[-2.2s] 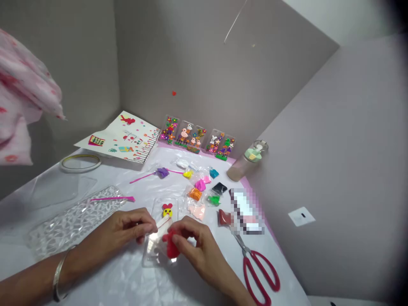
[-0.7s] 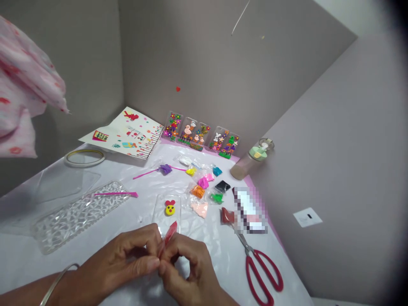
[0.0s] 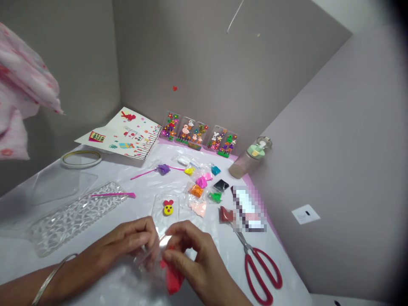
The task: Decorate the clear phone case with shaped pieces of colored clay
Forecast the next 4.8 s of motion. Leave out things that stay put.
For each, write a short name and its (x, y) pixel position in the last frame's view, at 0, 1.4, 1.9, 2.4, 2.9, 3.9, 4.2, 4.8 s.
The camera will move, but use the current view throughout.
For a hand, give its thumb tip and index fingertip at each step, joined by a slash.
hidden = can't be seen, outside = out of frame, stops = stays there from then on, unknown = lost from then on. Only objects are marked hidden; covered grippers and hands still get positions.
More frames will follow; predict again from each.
bag of red clay: (167, 271) (204, 246) (208, 243) stops
bag of green clay: (215, 196) (215, 196) (215, 197) (199, 200) (161, 213) (164, 216) (161, 216) (159, 214)
left hand: (155, 236)/(152, 255) (158, 246)/(161, 249) (157, 251)/(159, 258) (150, 223)/(153, 221) (143, 205)/(146, 204) (151, 220)/(149, 226) (147, 215)/(140, 228) (149, 216)/(154, 207)
right hand: (162, 257)/(162, 243) (199, 236)/(196, 240) (223, 206)/(219, 210) (203, 204)/(201, 211) (171, 209)/(165, 213) (163, 226)/(170, 204) (158, 230)/(167, 208) (160, 222)/(167, 212)

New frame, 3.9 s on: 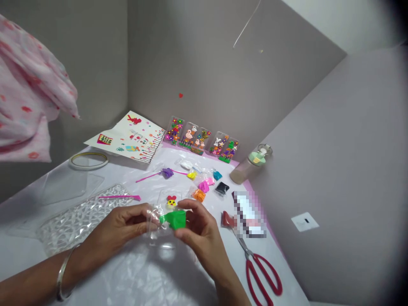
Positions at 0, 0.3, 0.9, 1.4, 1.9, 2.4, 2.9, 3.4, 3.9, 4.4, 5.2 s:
bag of green clay: (172, 219) (169, 220) (167, 218) (168, 219) (165, 226) (162, 227) (163, 230) (161, 227) (170, 215) (165, 234) (168, 235)
left hand: (158, 223)/(156, 229) (155, 218)/(147, 231) (156, 219)/(160, 210) (158, 226)/(166, 214) (158, 234)/(165, 224) (155, 229)/(164, 226) (159, 235)/(164, 231) (155, 230)/(162, 226) (153, 217)/(160, 208) (156, 225)/(165, 224) (156, 223)/(153, 230)
right hand: (171, 229)/(177, 208) (166, 233)/(173, 212) (168, 225)/(174, 215) (167, 231)/(173, 215) (166, 233)/(164, 234) (165, 230)/(167, 230) (164, 237)/(167, 236) (164, 231)/(168, 234) (173, 220)/(179, 220) (156, 239)/(173, 233) (162, 234)/(168, 210)

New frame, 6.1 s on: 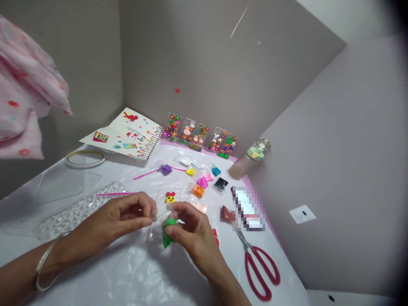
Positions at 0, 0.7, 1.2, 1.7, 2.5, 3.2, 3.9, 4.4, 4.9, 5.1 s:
bag of green clay: (168, 231) (158, 241) (156, 240) (161, 239) (212, 201) stops
bag of black clay: (221, 184) (221, 184) (221, 184) (221, 184) (220, 183) (223, 179) (151, 201) (157, 201) (157, 208) (141, 208)
left hand: (152, 218)/(142, 222) (158, 223)/(152, 228) (159, 222)/(155, 226) (158, 221)/(152, 228) (160, 220)/(161, 221) (158, 216)/(160, 217) (145, 219)/(143, 219) (148, 224)/(146, 227) (144, 211)/(148, 220) (147, 203)/(148, 200)
right hand: (160, 234)/(167, 209) (165, 221)/(166, 222) (166, 222)/(165, 229) (168, 220)/(166, 231) (229, 188)/(223, 189) (230, 184)/(224, 183) (161, 214)/(168, 217) (148, 227)/(143, 231) (163, 215)/(166, 223) (180, 200)/(178, 204)

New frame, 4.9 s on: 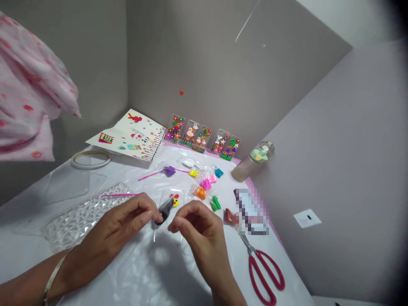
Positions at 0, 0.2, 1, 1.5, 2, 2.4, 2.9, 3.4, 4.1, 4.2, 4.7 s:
bag of black clay: (164, 211) (147, 211) (160, 214) (164, 211) (163, 218) (161, 218) (158, 230) (167, 221) (172, 219) (172, 220) (172, 223)
left hand: (150, 213)/(153, 223) (153, 205)/(153, 202) (153, 213)/(159, 188) (149, 206)/(139, 219) (160, 230)/(146, 236) (161, 231)/(151, 240) (158, 224)/(146, 232) (151, 210)/(144, 212) (155, 219)/(161, 211) (155, 222)/(162, 214) (153, 222)/(152, 229)
right hand: (169, 218)/(172, 226) (185, 203)/(183, 207) (158, 222)/(163, 199) (171, 218)/(171, 198) (157, 222)/(159, 234) (156, 223)/(161, 235) (162, 235)/(168, 236) (157, 229)/(165, 209) (168, 216)/(171, 217) (167, 217)/(170, 219) (164, 219)/(167, 221)

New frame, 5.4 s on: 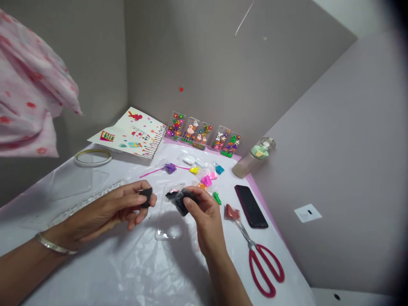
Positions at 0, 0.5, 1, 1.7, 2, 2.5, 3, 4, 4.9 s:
bag of black clay: (181, 201) (170, 208) (166, 219) (169, 223) (168, 226) (162, 225) (159, 228) (159, 221) (149, 220)
small lump of black clay: (146, 197) hidden hidden (140, 213) (139, 211) (140, 201) (144, 212) (145, 214) (138, 204)
left hand: (151, 193)/(151, 200) (157, 198)/(154, 211) (159, 206)/(152, 215) (159, 215)/(165, 211) (159, 213)/(162, 214) (155, 207)/(153, 212) (163, 218)/(161, 216) (162, 216)/(162, 221) (157, 206)/(152, 212)
right hand: (183, 197)/(183, 192) (171, 205)/(172, 199) (162, 215)/(162, 200) (166, 207)/(171, 203) (166, 208)/(167, 201) (166, 213)/(162, 212) (170, 208)/(169, 216) (166, 215)/(159, 209) (165, 212)/(166, 213)

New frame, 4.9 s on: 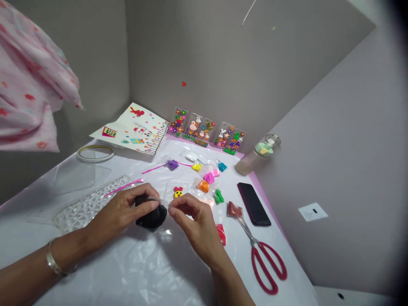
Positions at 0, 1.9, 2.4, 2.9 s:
bag of black clay: (152, 216) (157, 225) (125, 244) (125, 244)
small lump of black clay: (141, 201) hidden (152, 184) (163, 210)
left hand: (160, 202)/(155, 208) (153, 188)/(154, 190) (153, 181)/(157, 185) (164, 212)/(163, 207)
right hand: (168, 209)/(169, 210) (164, 211)/(161, 215) unknown

